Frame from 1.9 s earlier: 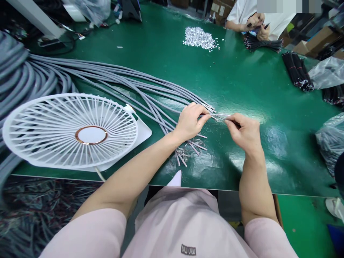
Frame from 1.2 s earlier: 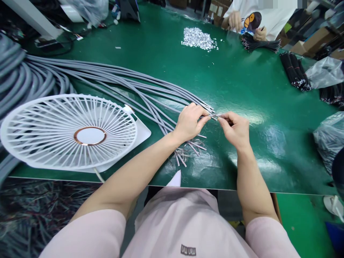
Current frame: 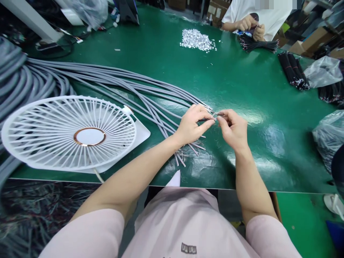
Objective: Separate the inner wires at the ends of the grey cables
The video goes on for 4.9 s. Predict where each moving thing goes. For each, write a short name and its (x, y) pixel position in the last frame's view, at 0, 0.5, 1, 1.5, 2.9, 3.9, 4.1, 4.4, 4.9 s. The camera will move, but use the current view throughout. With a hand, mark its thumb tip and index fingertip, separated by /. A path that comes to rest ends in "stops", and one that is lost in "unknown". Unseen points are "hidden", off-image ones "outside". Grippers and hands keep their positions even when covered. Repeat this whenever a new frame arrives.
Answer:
grey cable with stripped end: (212, 118) (210, 119) (207, 121) stops
thin metal pick tool: (221, 118) (217, 118) (218, 120) (219, 120) (215, 119) (219, 117) (217, 121) (216, 121) (228, 119)
left hand: (214, 121)/(213, 121) (214, 119)/(210, 123) (213, 114)/(208, 118) stops
right hand: (218, 118)/(215, 117) (214, 118)/(210, 116) (218, 123)/(211, 115) (221, 124)/(211, 111) (217, 124)/(208, 112) (219, 120)/(213, 109) (218, 124)/(211, 112) (216, 124)/(208, 114) (224, 116)/(220, 104)

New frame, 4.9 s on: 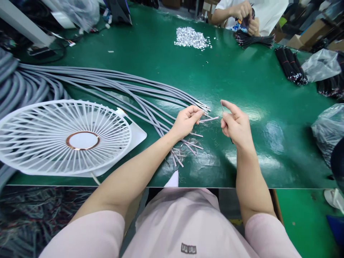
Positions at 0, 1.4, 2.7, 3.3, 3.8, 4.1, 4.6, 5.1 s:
thin metal pick tool: (225, 117) (225, 118) (218, 122) (215, 122) (221, 121) stops
left hand: (206, 110)/(203, 115) (200, 122)/(200, 121) (199, 118)/(199, 120) (199, 119)/(203, 120) (199, 117)/(204, 118) (204, 121)/(206, 123) (205, 120)/(206, 120) (206, 118)/(207, 118)
right hand: (220, 114)/(216, 102) (221, 106)/(218, 108) (213, 121)/(206, 120) (208, 122)/(203, 120) (214, 122)/(211, 121) (213, 124)/(209, 122) (213, 122)/(211, 122) (211, 124)/(209, 125)

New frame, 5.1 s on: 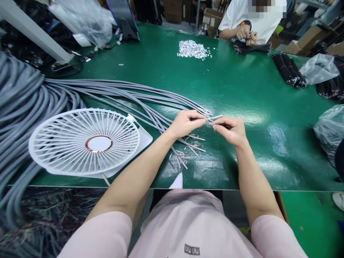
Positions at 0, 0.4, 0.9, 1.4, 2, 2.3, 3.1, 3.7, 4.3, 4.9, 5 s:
grey cable with stripped end: (207, 120) (205, 119) (204, 118) (204, 120) (205, 121) (204, 123) (205, 122) (201, 115) (203, 121) (206, 122) (206, 122)
thin metal pick tool: (221, 125) (218, 130) (226, 125) (221, 126) (222, 126) (215, 131) (218, 125) (212, 123) (218, 119) (236, 120) (231, 123)
left hand: (207, 121)/(208, 122) (209, 119)/(203, 127) (208, 114)/(202, 127) (208, 116)/(201, 129) (208, 117)/(199, 130) (207, 118)/(200, 130) (207, 117)/(203, 129) (203, 109)/(198, 127) (205, 120)/(201, 128) (205, 123)/(204, 123) (205, 123)/(204, 122)
right hand: (212, 127)/(210, 128) (209, 129)/(207, 133) (219, 125)/(216, 128) (213, 127)/(211, 130) (215, 125)/(213, 128) (208, 129)/(205, 131) (210, 125)/(208, 127) (204, 125)/(209, 122) (205, 115)/(208, 120) (230, 116)/(224, 112) (224, 121)/(219, 117)

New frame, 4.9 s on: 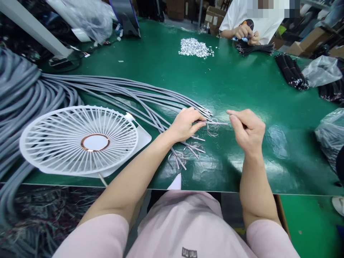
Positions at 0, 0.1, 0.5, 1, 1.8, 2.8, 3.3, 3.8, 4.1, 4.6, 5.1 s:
grey cable with stripped end: (207, 123) (207, 122) (206, 121) (206, 120) (207, 119) (210, 123) (211, 124) (205, 120) (203, 120) (200, 110) (202, 113)
thin metal pick tool: (238, 121) (233, 124) (225, 125) (223, 124) (222, 122) (220, 121) (219, 120) (218, 118) (221, 120) (213, 124) (216, 127)
left hand: (205, 124)/(205, 123) (206, 123)/(204, 123) (205, 123)/(202, 122) (205, 121)/(203, 122) (205, 121)/(205, 120) (211, 130)/(208, 130) (210, 127)/(213, 128) (203, 125)/(202, 118) (196, 117)/(198, 110) (202, 113)/(199, 114) (204, 113)/(200, 116)
right hand: (232, 117)/(226, 113) (225, 122)/(220, 118) (220, 125)/(218, 128) (217, 124)/(216, 126) (213, 122)/(214, 121) (213, 120)/(213, 121) (215, 122)/(208, 118) (217, 116)/(215, 119) (219, 115)/(216, 118) (211, 119)/(210, 122) (208, 119)/(207, 114)

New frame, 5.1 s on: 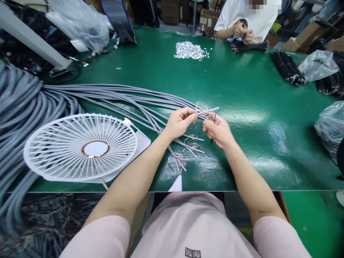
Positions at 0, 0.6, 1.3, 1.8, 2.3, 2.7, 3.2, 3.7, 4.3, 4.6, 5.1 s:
grey cable with stripped end: (198, 114) (197, 113) (202, 120) (203, 123) (203, 121) (202, 117) (201, 120) stops
thin metal pick tool: (213, 128) (215, 125) (221, 125) (214, 127) (224, 130) (228, 129) (219, 126) (225, 126) (216, 125) stops
left hand: (200, 114)/(197, 117) (199, 113)/(196, 117) (203, 123)/(203, 117) (202, 123)/(203, 122) (204, 123)/(204, 122) (200, 118)/(202, 119) (200, 120)/(202, 121) (200, 121)/(202, 122) (200, 121)/(201, 123) (200, 121)/(202, 122) (202, 124)/(204, 124)
right hand: (204, 120)/(204, 115) (208, 123)/(207, 123) (218, 124)/(210, 121) (206, 129)/(204, 128) (212, 125)/(208, 132) (227, 123)/(215, 124) (212, 124)/(207, 120) (213, 124)/(205, 122) (209, 124)/(203, 123) stops

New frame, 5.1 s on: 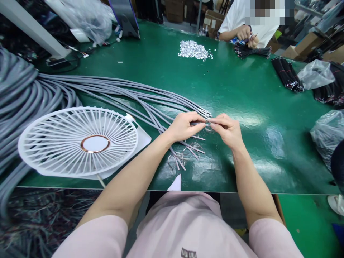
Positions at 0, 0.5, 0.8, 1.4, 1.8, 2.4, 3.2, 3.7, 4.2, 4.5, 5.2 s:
grey cable with stripped end: (206, 123) (208, 123) (202, 116) (202, 118) (201, 119) (197, 117) (200, 120) (202, 122) (203, 124) (205, 126) (205, 128)
thin metal pick tool: (218, 125) (226, 125) (230, 131) (213, 128) (210, 127) (219, 126) (214, 125) (215, 124) (215, 127) (225, 122) (225, 129)
left hand: (204, 124)/(206, 124) (207, 124)/(206, 126) (203, 115)/(199, 119) (203, 116)/(199, 118) (201, 113)/(198, 116) (188, 105)/(184, 111) (195, 114)/(191, 116) (196, 123)/(193, 125) (204, 126)/(205, 128) (205, 128)/(208, 126) (205, 131)/(207, 128)
right hand: (210, 124)/(207, 121) (217, 127)/(217, 126) (217, 123)/(219, 125) (205, 119)/(206, 120) (198, 126)/(202, 125) (214, 114)/(215, 119) (205, 121)/(201, 127) (207, 121)/(206, 127) (209, 124)/(206, 128) (219, 119)/(218, 122) (212, 121)/(210, 128)

